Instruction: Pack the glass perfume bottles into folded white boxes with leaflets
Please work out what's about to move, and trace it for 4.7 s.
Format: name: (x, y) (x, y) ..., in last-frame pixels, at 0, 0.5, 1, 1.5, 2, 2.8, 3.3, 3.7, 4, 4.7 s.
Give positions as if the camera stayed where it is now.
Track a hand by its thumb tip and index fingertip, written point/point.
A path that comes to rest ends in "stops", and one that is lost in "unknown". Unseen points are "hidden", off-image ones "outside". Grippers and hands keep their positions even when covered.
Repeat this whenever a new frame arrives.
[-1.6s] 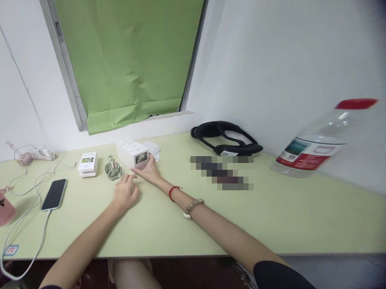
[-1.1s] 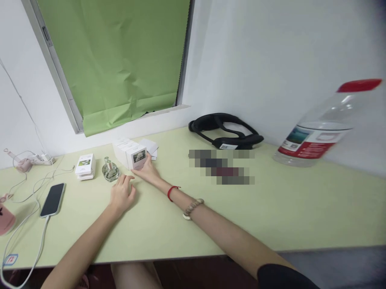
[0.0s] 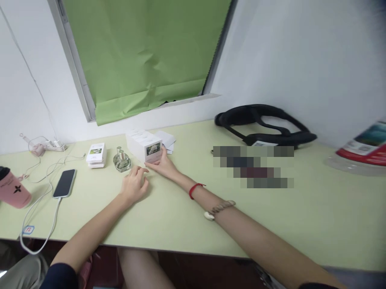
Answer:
plain white folded cardboard liner: (166, 139) (166, 139) (166, 139) (166, 139) (166, 139) (176, 131) (168, 123) (134, 158) (134, 163) (133, 169)
left hand: (144, 179)/(147, 174) (145, 181)/(149, 177) (146, 181)/(150, 177) (144, 179)/(148, 176) (143, 179)/(147, 176) (140, 178)/(144, 175) (145, 175)/(132, 157) (133, 171)/(124, 160) (128, 165)/(123, 162) (130, 164)/(116, 156)
right hand: (144, 164)/(159, 147) (144, 165)/(159, 148) (146, 162)/(158, 148) (164, 153)/(161, 150) (163, 153)/(161, 146) (171, 142)/(186, 131) (177, 142)/(181, 126) (137, 174)/(130, 168) (142, 173)/(139, 160) (138, 168)/(132, 155)

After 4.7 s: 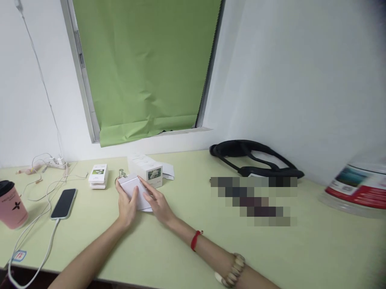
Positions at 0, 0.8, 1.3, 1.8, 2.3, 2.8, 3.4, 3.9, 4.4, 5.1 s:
plain white folded cardboard liner: (136, 193) (141, 203) (143, 202) (143, 203) (142, 202) (143, 203) (145, 196) (143, 196) (139, 192) (141, 192)
left hand: (134, 187)/(120, 177) (138, 200)/(140, 193) (137, 205)/(137, 210) (137, 205)/(137, 211) (136, 206)/(135, 209) (140, 210)/(137, 206) (141, 201)/(137, 203) (138, 199)/(137, 197) (130, 191)/(134, 193) (137, 197)/(135, 183)
right hand: (141, 192)/(136, 178) (135, 207)/(138, 179) (136, 204)/(137, 180) (136, 204)/(137, 180) (137, 206)/(138, 180) (138, 210)/(138, 182) (140, 197)/(145, 175) (139, 197)/(138, 177) (138, 204)/(137, 176) (137, 203)/(138, 177)

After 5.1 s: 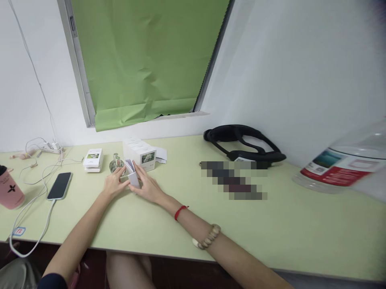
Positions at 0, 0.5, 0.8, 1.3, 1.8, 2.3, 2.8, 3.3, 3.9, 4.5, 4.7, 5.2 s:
plain white folded cardboard liner: (133, 174) (136, 177) (137, 176) (140, 176) (140, 177) (144, 176) (143, 176) (139, 177) stops
left hand: (129, 179)/(128, 166) (135, 186)/(133, 168) (133, 186)/(131, 164) (135, 181)/(135, 167) (136, 182)/(135, 168) (142, 189)/(139, 175) (140, 192)/(138, 174) (106, 165)/(107, 160) (98, 164)/(89, 159) (93, 158)/(86, 154) (93, 159)/(90, 156) (83, 160)/(85, 159)
right hand: (128, 184)/(130, 160) (129, 182)/(135, 157) (132, 177)/(137, 157) (139, 167)/(139, 155) (138, 170)/(139, 155) (137, 170)/(142, 159) (135, 172)/(141, 159) (129, 179)/(140, 160) stops

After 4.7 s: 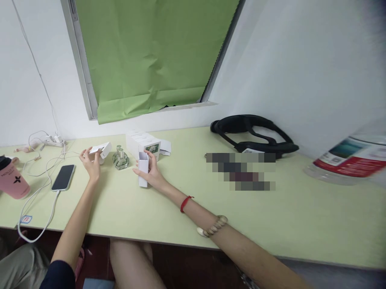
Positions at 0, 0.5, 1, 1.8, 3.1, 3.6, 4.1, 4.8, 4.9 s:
plain white folded cardboard liner: (144, 169) (143, 170) (145, 169) (149, 164) (160, 154) (164, 151) (162, 153) (155, 152) (151, 152)
white printed perfume carton with flower picture: (100, 151) (97, 151) (101, 152) (125, 167) (127, 160) (136, 165) (139, 162) (145, 160) (143, 163)
left hand: (96, 151)/(92, 148) (86, 153)/(87, 151) (87, 152)/(87, 149) (124, 160)/(117, 151) (128, 165)/(122, 152) (141, 175)/(137, 162) (141, 175)/(139, 164) (146, 175)/(140, 164) (145, 175)/(137, 164)
right hand: (132, 169)/(143, 152) (132, 170)/(143, 152) (134, 167)/(144, 151) (144, 159)/(145, 152) (174, 145)/(152, 147) (171, 146)/(160, 142) (156, 159)/(158, 145) (141, 159)/(161, 137) (140, 161)/(152, 141)

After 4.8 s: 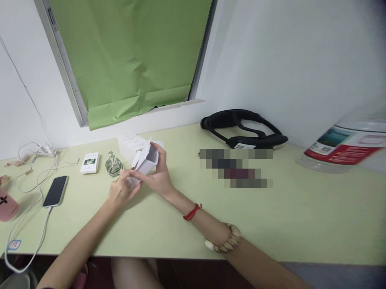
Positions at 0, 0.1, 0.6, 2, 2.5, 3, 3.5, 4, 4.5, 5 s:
plain white folded cardboard liner: (147, 159) (142, 160) (128, 161) (134, 150) hidden hidden hidden hidden hidden hidden
white printed perfume carton with flower picture: (136, 169) (135, 172) (131, 173) (135, 165) (137, 170) (137, 169) (126, 162) (120, 158) (123, 157) (125, 158)
left hand: (140, 184)/(132, 172) (139, 184)/(130, 173) (126, 175)/(129, 165) (116, 169)/(106, 157) (145, 197)/(138, 167) (145, 194)/(138, 169) (133, 182)/(122, 165) (133, 181)/(120, 167) (130, 178)/(123, 166) (128, 176)/(124, 168)
right hand: (132, 168)/(150, 143) (132, 170)/(142, 148) (133, 172)/(131, 161) (141, 164)/(149, 151) (144, 158)/(142, 153) (143, 159)/(143, 153) (133, 172)/(135, 151) (132, 178)/(122, 165) (136, 174)/(124, 162) (130, 183)/(128, 165)

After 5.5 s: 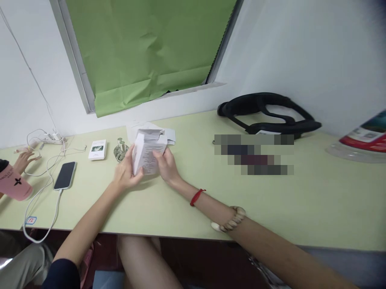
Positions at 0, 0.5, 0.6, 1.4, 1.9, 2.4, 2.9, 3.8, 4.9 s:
white printed perfume carton with flower picture: (148, 154) (169, 160) (170, 159) (173, 160) (164, 165) (154, 171) (149, 160) (150, 161) (144, 163)
left hand: (143, 168)/(132, 144) (121, 153)/(119, 144) (122, 152)/(120, 145) (161, 186)/(154, 176) (161, 189)/(148, 181) (156, 191)/(149, 174) (124, 159)/(124, 149) (132, 160)/(125, 163) (119, 159)/(115, 150)
right hand: (152, 150)/(151, 146) (160, 147)/(144, 155) (161, 149)/(144, 156) (154, 149)/(146, 154) (154, 150)/(147, 155) (154, 143)/(146, 155) (157, 143)/(150, 147) (155, 146)/(151, 148) (146, 150)/(139, 157)

